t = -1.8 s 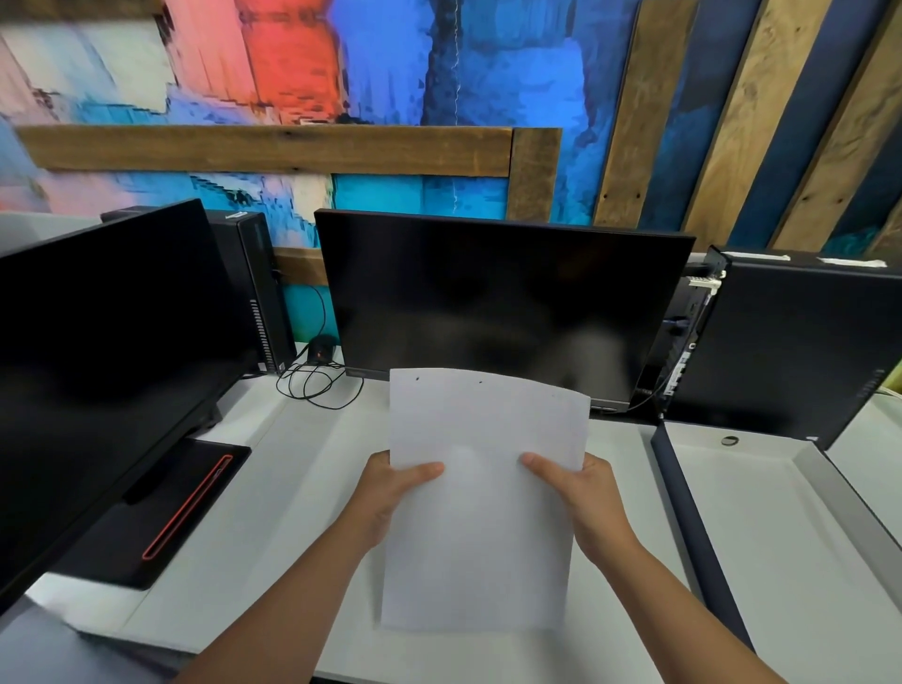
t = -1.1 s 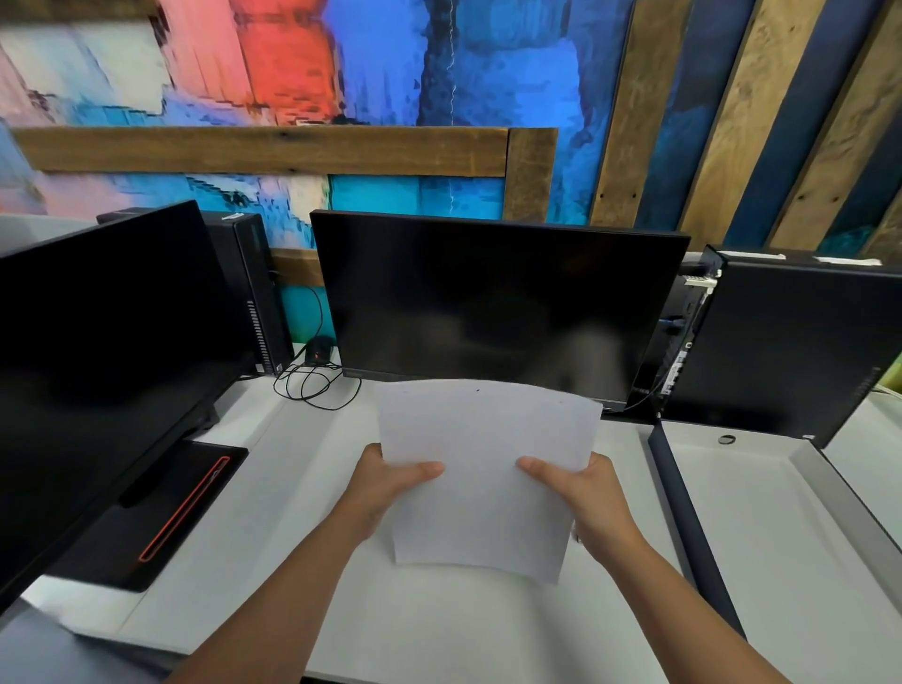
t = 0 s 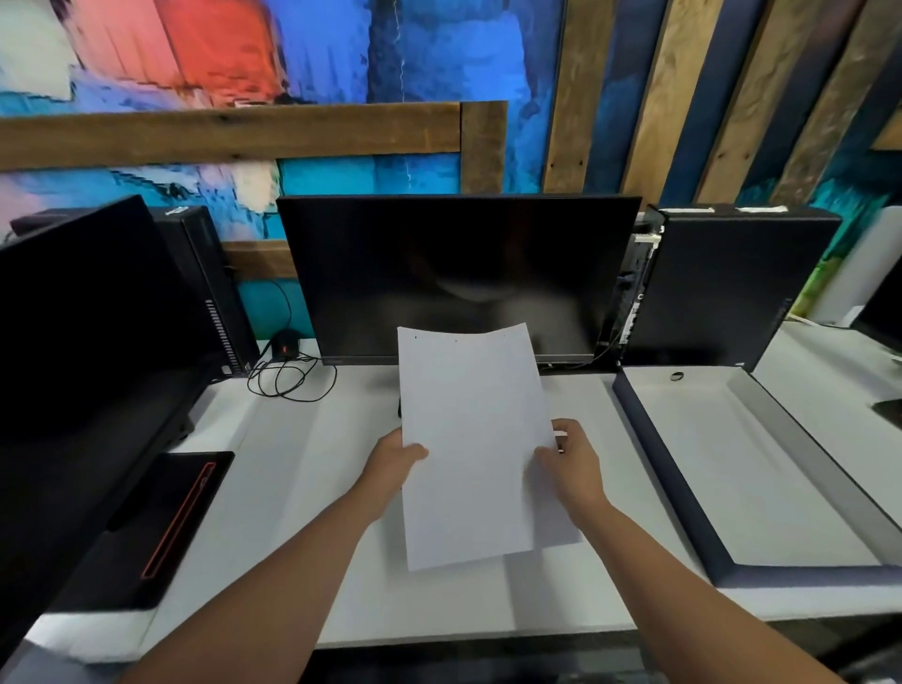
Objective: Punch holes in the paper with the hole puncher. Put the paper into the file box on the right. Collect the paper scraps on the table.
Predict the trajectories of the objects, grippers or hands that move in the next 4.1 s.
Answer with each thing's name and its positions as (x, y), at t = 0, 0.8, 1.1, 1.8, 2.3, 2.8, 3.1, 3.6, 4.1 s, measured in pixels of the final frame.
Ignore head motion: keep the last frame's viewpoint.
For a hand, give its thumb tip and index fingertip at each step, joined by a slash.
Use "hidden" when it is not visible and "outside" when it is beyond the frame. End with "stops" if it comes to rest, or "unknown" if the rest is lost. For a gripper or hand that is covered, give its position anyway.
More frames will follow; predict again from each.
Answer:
white punched paper sheets: (479, 448) (645, 463) (721, 477) (737, 492) (735, 494) (755, 490) stops
left hand: (424, 451)/(434, 436) (597, 466)/(584, 430) (669, 477)/(666, 452) (752, 491)/(709, 484) (750, 491)/(705, 457) (653, 474)/(667, 472) (551, 479)/(561, 475) (440, 494)/(430, 459) (443, 505)/(435, 459)
right hand: (545, 452)/(544, 431) (744, 465)/(724, 444) (829, 487)/(802, 459) (838, 502)/(814, 478) (814, 505)/(793, 486) (702, 468)/(689, 463) (605, 485)/(592, 480) (538, 514)/(528, 504) (528, 523)/(533, 505)

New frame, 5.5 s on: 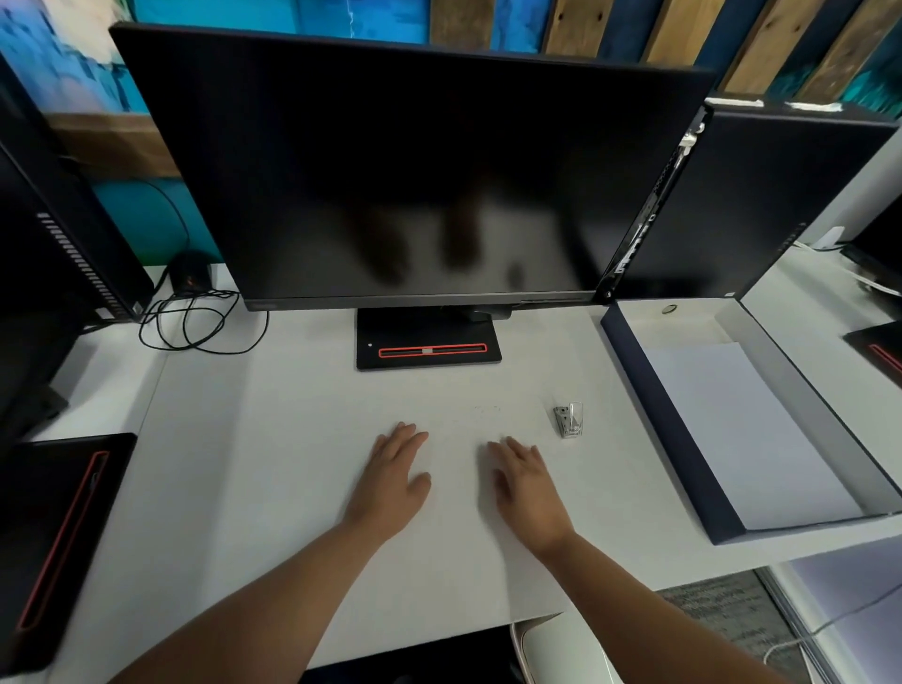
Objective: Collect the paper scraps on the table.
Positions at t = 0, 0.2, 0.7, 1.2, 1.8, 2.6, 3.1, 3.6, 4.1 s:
left hand: (422, 462)/(421, 420) (420, 463)/(423, 426) (406, 429)/(398, 404) (428, 411)/(408, 383) (424, 417)/(409, 384) (419, 410)/(423, 390) (424, 436)/(401, 398) (417, 435)/(418, 403) (435, 444)/(416, 408)
right hand: (502, 472)/(490, 453) (501, 461)/(481, 462) (464, 410)/(477, 380) (436, 402)/(448, 367) (430, 422)/(436, 391) (440, 410)/(450, 376) (462, 443)/(481, 394) (440, 418)/(444, 381) (479, 449)/(487, 405)

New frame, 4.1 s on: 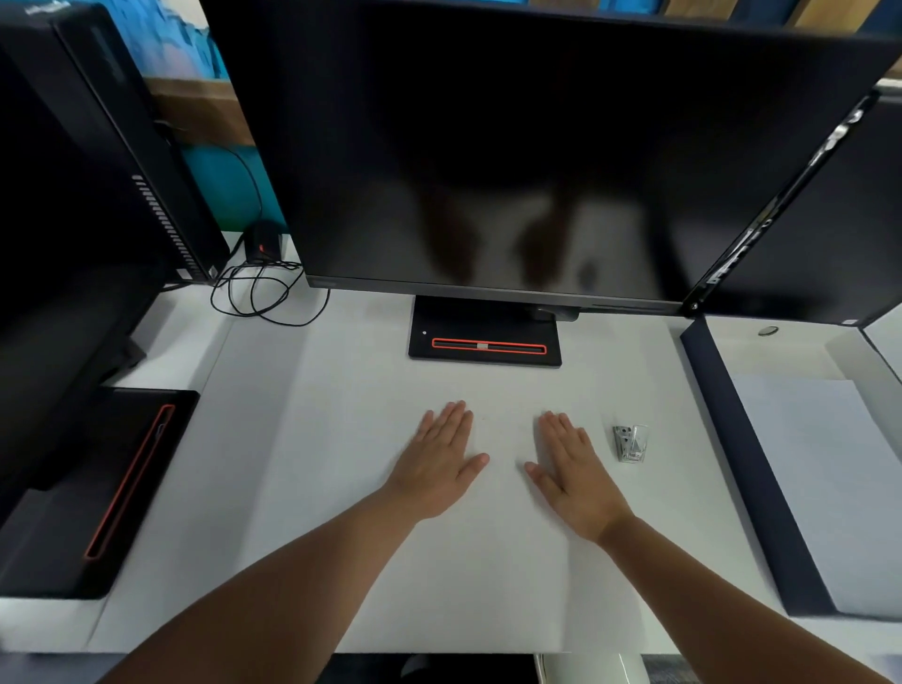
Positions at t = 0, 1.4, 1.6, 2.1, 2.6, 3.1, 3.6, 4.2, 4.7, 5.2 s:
left hand: (481, 447)/(466, 405) (430, 433)/(431, 401) (407, 452)/(388, 409) (469, 472)/(463, 423) (472, 491)/(464, 417) (474, 501)/(488, 441) (441, 477)/(457, 451) (435, 467)/(447, 458) (418, 461)/(424, 424) (422, 459)/(429, 432)
right hand: (528, 462)/(542, 413) (436, 489)/(434, 438) (480, 467)/(483, 415) (483, 451)/(495, 396) (488, 503)/(504, 431) (500, 510)/(502, 452) (523, 486)/(509, 461) (509, 475)/(476, 456) (496, 482)/(454, 455) (493, 470)/(470, 468)

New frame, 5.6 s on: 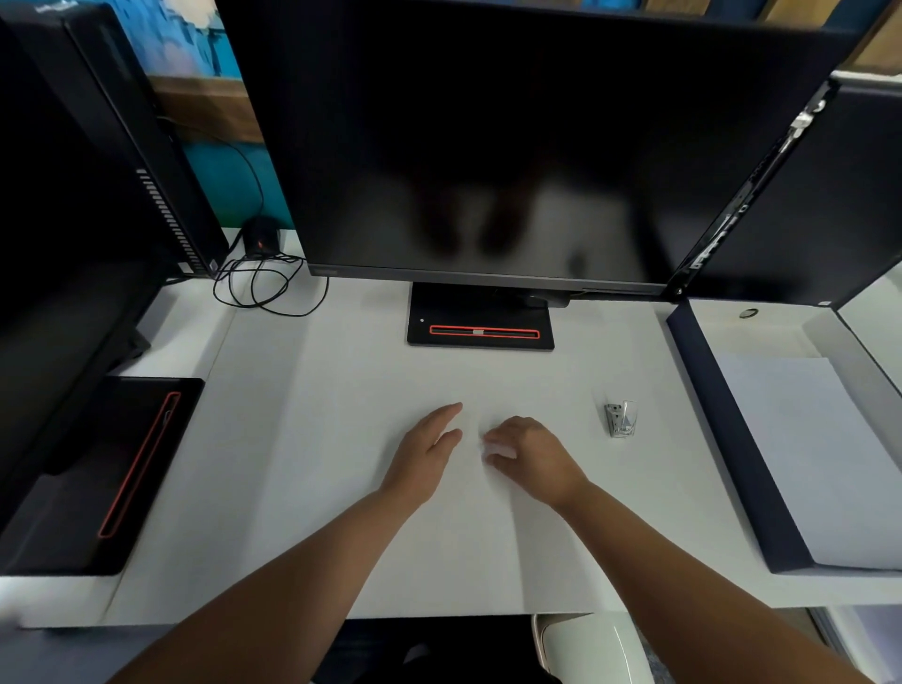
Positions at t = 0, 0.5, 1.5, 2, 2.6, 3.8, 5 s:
small white paper scraps: hidden hidden (442, 441) (444, 441) (405, 430) (423, 444) (400, 438)
left hand: (454, 432)/(460, 405) (456, 420)/(464, 405) (438, 413)/(472, 406) (440, 410)/(476, 406) (403, 401)/(439, 391) (426, 412)/(463, 408) (397, 409)/(431, 398)
right hand: (493, 455)/(485, 448) (497, 440)/(498, 456) (470, 433)/(461, 437) (475, 428)/(469, 430) (535, 491)/(504, 458) (471, 414)/(468, 414) (519, 461)/(484, 434)

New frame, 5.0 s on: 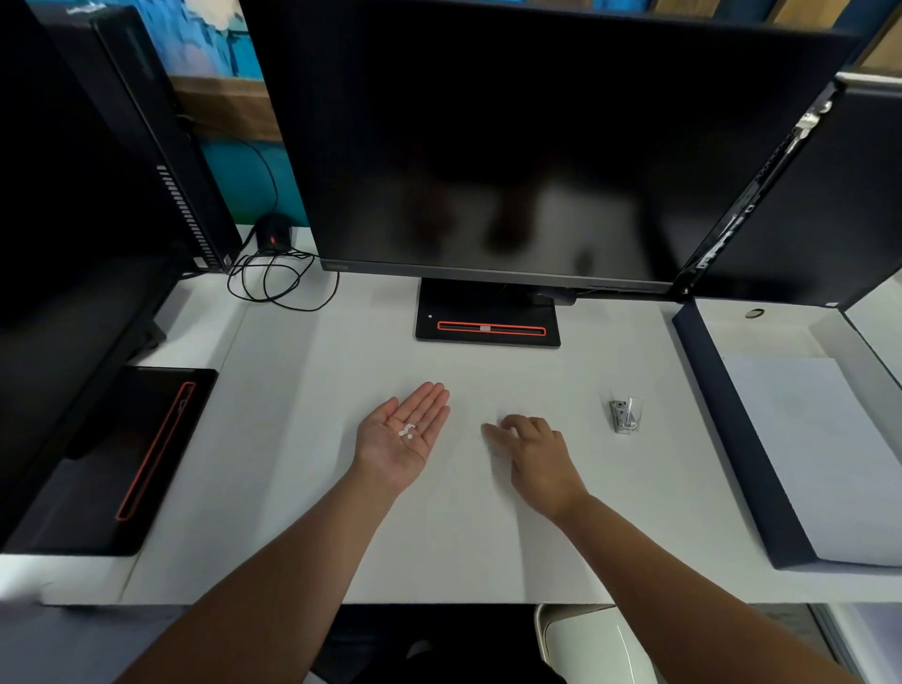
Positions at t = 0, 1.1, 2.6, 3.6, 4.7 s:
small white paper scraps: (407, 430) (428, 430) (429, 429) (426, 424) (433, 431)
left hand: (405, 402)/(438, 391) (427, 401)/(464, 393) (430, 399)/(465, 391) (426, 395)/(462, 386) (433, 401)/(470, 393)
right hand: (524, 454)/(490, 428) (497, 449)/(496, 459) (504, 407)/(487, 399) (518, 455)/(493, 443) (510, 462)/(511, 470)

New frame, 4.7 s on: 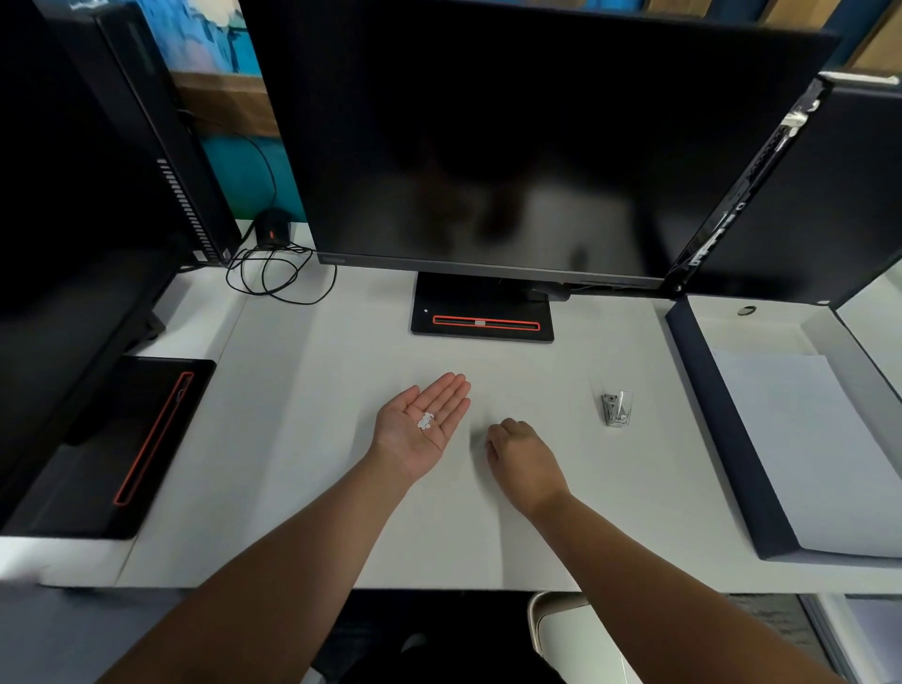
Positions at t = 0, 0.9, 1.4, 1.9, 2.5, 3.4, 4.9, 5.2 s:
small white paper scraps: (426, 420) (433, 423) (437, 425) (422, 420) (423, 417) (424, 408) (437, 406) (436, 403)
left hand: (426, 392)/(462, 384) (445, 394)/(482, 383) (435, 395)/(472, 385) (420, 389)/(457, 379) (421, 388)/(456, 377) (423, 379)/(457, 369) (432, 381)/(466, 372) (432, 378)/(466, 369)
right hand: (502, 453)/(503, 460) (457, 423)/(451, 432) (471, 413)/(458, 411) (497, 454)/(478, 451) (522, 477)/(506, 451) (479, 451)/(484, 437) (459, 399)/(453, 397) (456, 395)/(463, 384)

